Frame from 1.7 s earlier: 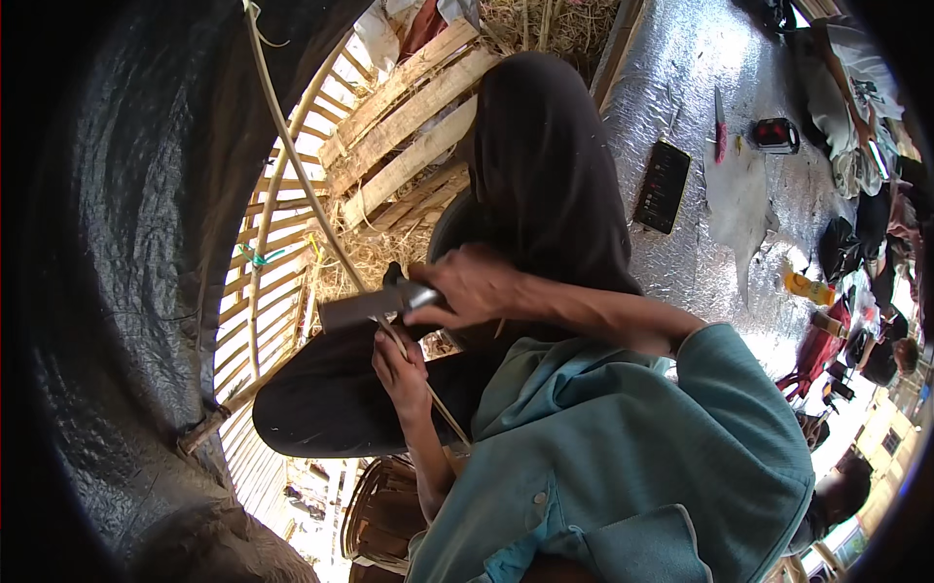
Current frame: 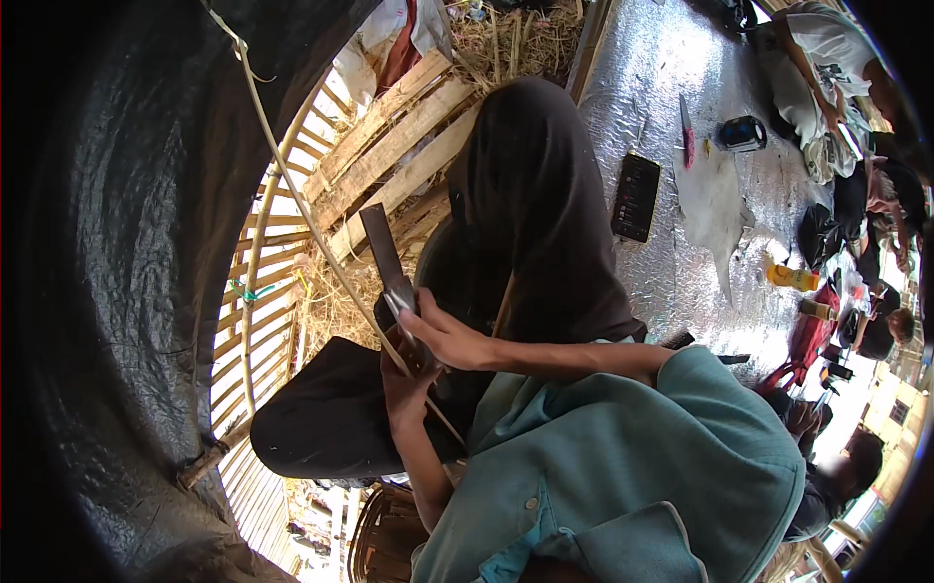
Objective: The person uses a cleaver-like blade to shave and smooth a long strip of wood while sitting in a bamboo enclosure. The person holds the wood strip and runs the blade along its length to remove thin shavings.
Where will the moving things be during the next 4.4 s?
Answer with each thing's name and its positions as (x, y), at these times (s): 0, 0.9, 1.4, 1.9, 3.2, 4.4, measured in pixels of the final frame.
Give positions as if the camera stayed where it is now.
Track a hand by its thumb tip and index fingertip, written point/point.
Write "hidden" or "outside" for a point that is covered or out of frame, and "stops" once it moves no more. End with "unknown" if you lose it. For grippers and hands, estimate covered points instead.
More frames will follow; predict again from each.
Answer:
cleaver with metal handle: (398, 291) (382, 311) stops
right hand: (401, 306)/(400, 299) (608, 215)/(650, 186) (627, 219)/(664, 190) (630, 231)/(657, 193) (630, 233)/(658, 186) (643, 211)/(658, 190)

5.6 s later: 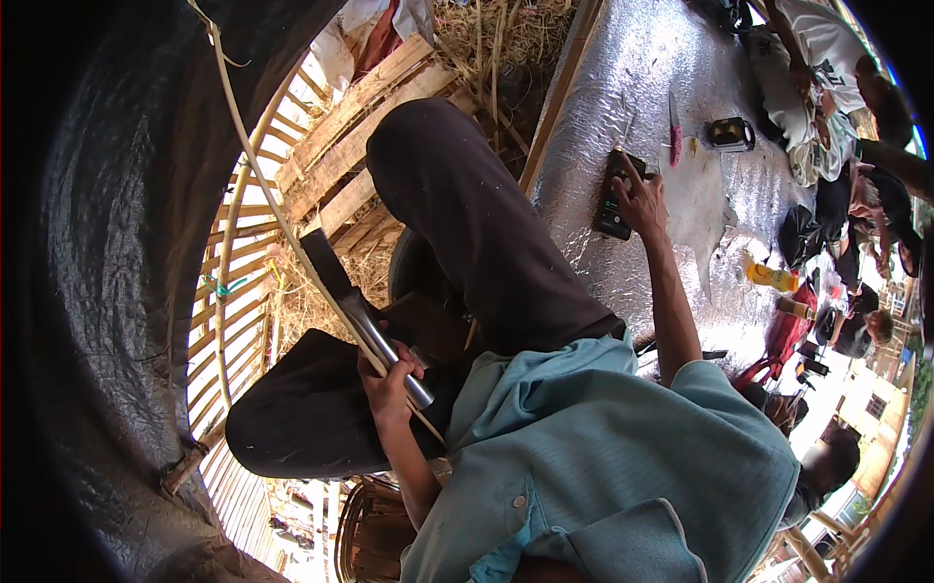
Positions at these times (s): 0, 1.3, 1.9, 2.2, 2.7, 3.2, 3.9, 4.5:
long thin wood strip: (285, 223) (286, 225) (287, 226) (293, 230) (302, 230) (314, 228) (329, 211) (329, 216)
cleaver with metal handle: (356, 309) (356, 308) (356, 308) (361, 307) (366, 305) (372, 303) (383, 304) (409, 247)
left hand: (409, 358)/(383, 318) (409, 358)/(383, 318) (411, 358)/(383, 319) (413, 355)/(386, 316) (414, 353)/(388, 317) (419, 351)/(392, 314) (420, 346)/(404, 317) (418, 333)/(409, 303)
right hand: (617, 178)/(626, 154) (630, 203)/(645, 182) (617, 219)/(638, 186) (622, 194)/(646, 187) (610, 197)/(660, 181) (612, 195)/(660, 175) (414, 296)/(410, 280) (398, 271)/(399, 257)

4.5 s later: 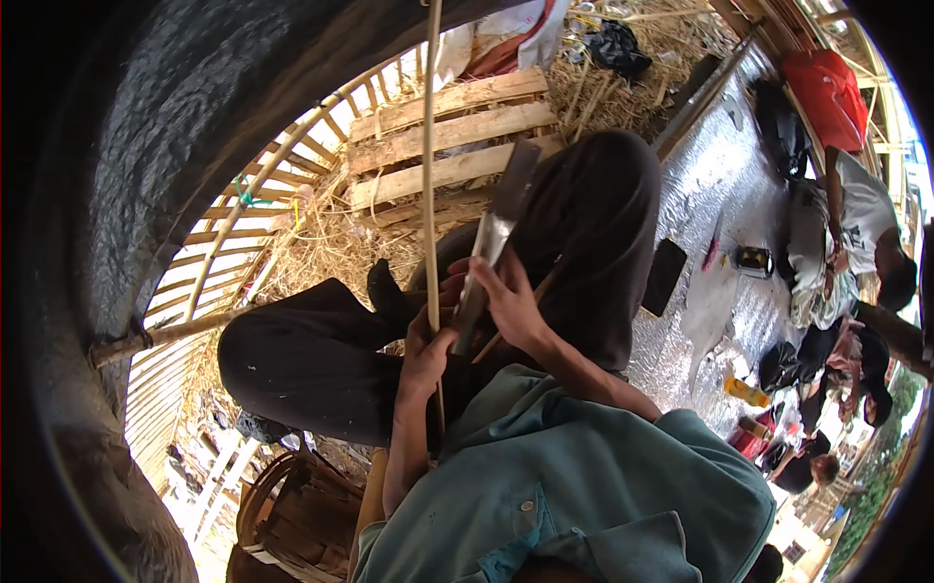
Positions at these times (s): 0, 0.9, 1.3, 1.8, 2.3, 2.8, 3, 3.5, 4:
long thin wood strip: (428, 178) (430, 150) (431, 154) (427, 148) (415, 146) (423, 138) (417, 139) (385, 134) (376, 126)
cleaver with metal handle: (490, 240) (477, 292) (477, 300) (490, 187) (461, 233) (474, 217) (479, 51) (412, 295) (403, 321)
left hand: (459, 321)/(459, 291) (435, 296)/(451, 303) (447, 307)/(451, 309) (441, 298)/(451, 297) (436, 298)/(445, 300) (440, 303)/(449, 306) (436, 304)/(444, 305) (398, 315)/(402, 294) (391, 297)/(405, 305)
right hand: (474, 256)/(473, 245) (483, 312)/(485, 274) (489, 322)/(478, 279) (487, 219)/(498, 184) (461, 253)/(461, 212) (479, 231)/(459, 193) (466, 58)/(487, 63) (423, 313)/(432, 274) (619, 260)/(615, 256)

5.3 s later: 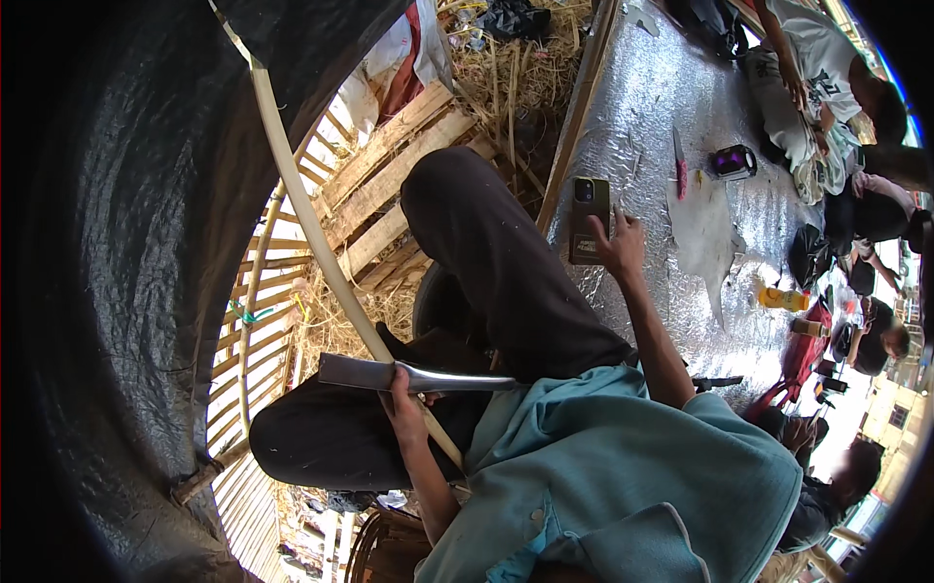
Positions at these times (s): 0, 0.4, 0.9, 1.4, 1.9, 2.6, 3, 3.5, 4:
black smartphone: (590, 220) (599, 210) (658, 232) (656, 232) stops
right hand: (596, 217)/(614, 200) (585, 215)/(604, 184) (677, 219)/(661, 203) (678, 220)/(660, 205) (678, 220)/(659, 207) (678, 218)/(670, 202) (674, 221)/(671, 213) (664, 227)/(678, 220) (516, 298)/(515, 270)

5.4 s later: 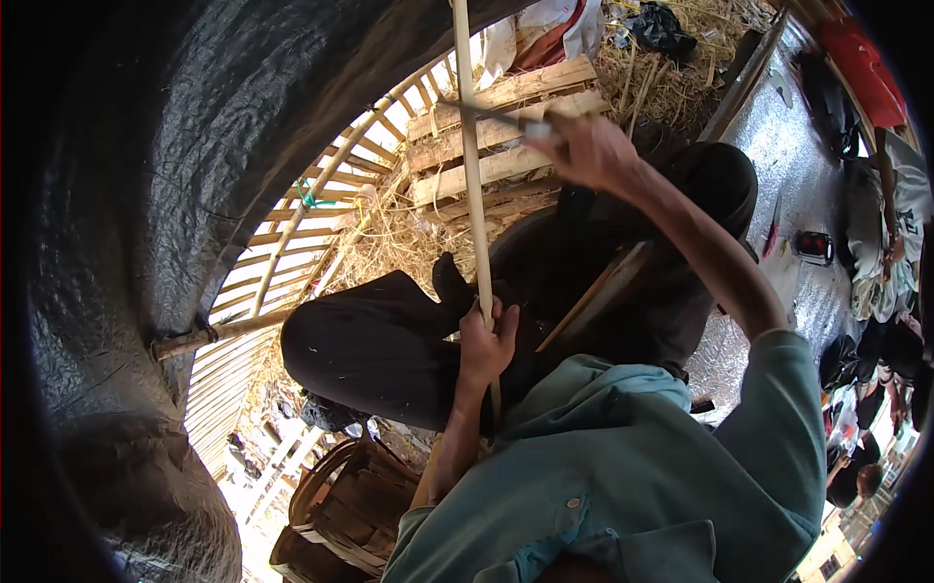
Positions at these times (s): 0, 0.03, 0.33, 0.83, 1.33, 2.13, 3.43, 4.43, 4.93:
long thin wood strip: (473, 182) (472, 179) (470, 162) (458, 154) (435, 156) (427, 154) (450, 156) (464, 171) (467, 171)
cleaver with metal handle: (534, 128) (536, 96) (526, 253) (502, 228) (486, 144) (470, 208) (497, 286) (516, 224) (518, 261)
left hand: (520, 307)/(498, 317) (517, 306)/(497, 318) (512, 295)/(496, 309) (506, 299)/(488, 315) (487, 301)/(470, 311) (483, 299)/(467, 311) (494, 300)/(488, 308) (466, 277)/(488, 296) (470, 281)/(493, 300)
right hand: (533, 160)/(547, 142) (528, 108)/(549, 105) (530, 279)/(523, 230) (507, 245)/(519, 208) (483, 157)/(506, 165) (480, 224)/(503, 196) (509, 309)/(522, 270) (506, 238)/(529, 211) (510, 264)/(526, 221)

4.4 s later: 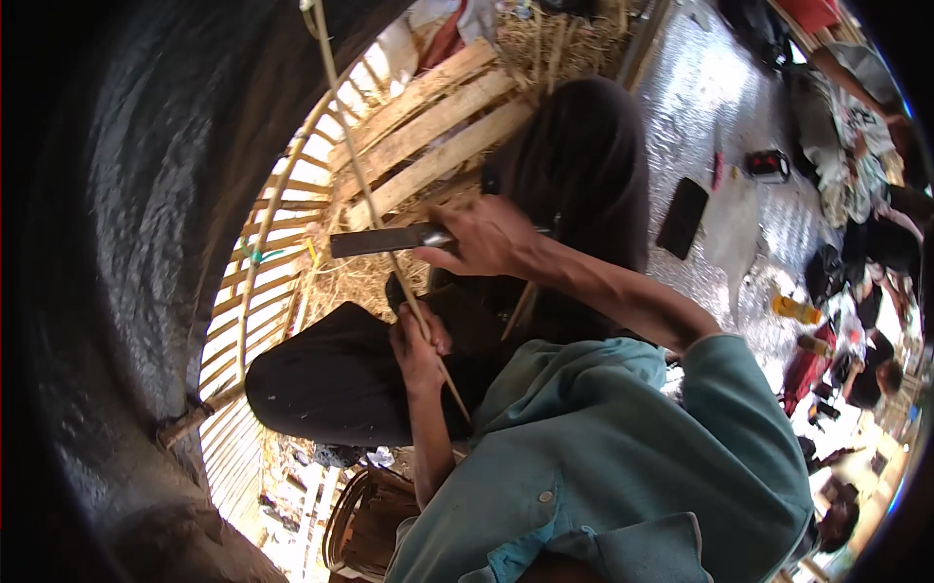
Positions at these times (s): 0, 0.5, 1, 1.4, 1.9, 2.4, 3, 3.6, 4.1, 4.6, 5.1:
long thin wood strip: (368, 197) (371, 196) (370, 192) (363, 192) (364, 185) (367, 157) (369, 170) (384, 131) (390, 142) (395, 169) (382, 177)
cleaver with metal handle: (428, 236) (441, 272) (426, 210) (420, 184) (412, 232) (433, 192) (386, 117) (441, 174) (432, 123) (420, 57) (431, 32)
left hand: (400, 301)/(427, 312) (405, 303)/(432, 314) (405, 293)/(429, 303) (397, 287)/(423, 302) (412, 288)/(414, 291) (429, 287)/(429, 289) (415, 284)/(422, 282) (445, 275)/(433, 271) (437, 286)/(453, 299) (447, 318)/(461, 327) (450, 359)/(467, 365)
right hand: (420, 255)/(440, 218) (433, 279)/(440, 228) (415, 232)/(427, 184) (412, 204)/(421, 163) (412, 253)/(424, 206) (444, 223)/(415, 190) (385, 138)/(397, 111) (424, 160)/(415, 132) (426, 127)/(413, 100) (400, 54)/(433, 71) (406, 31)/(416, 39)

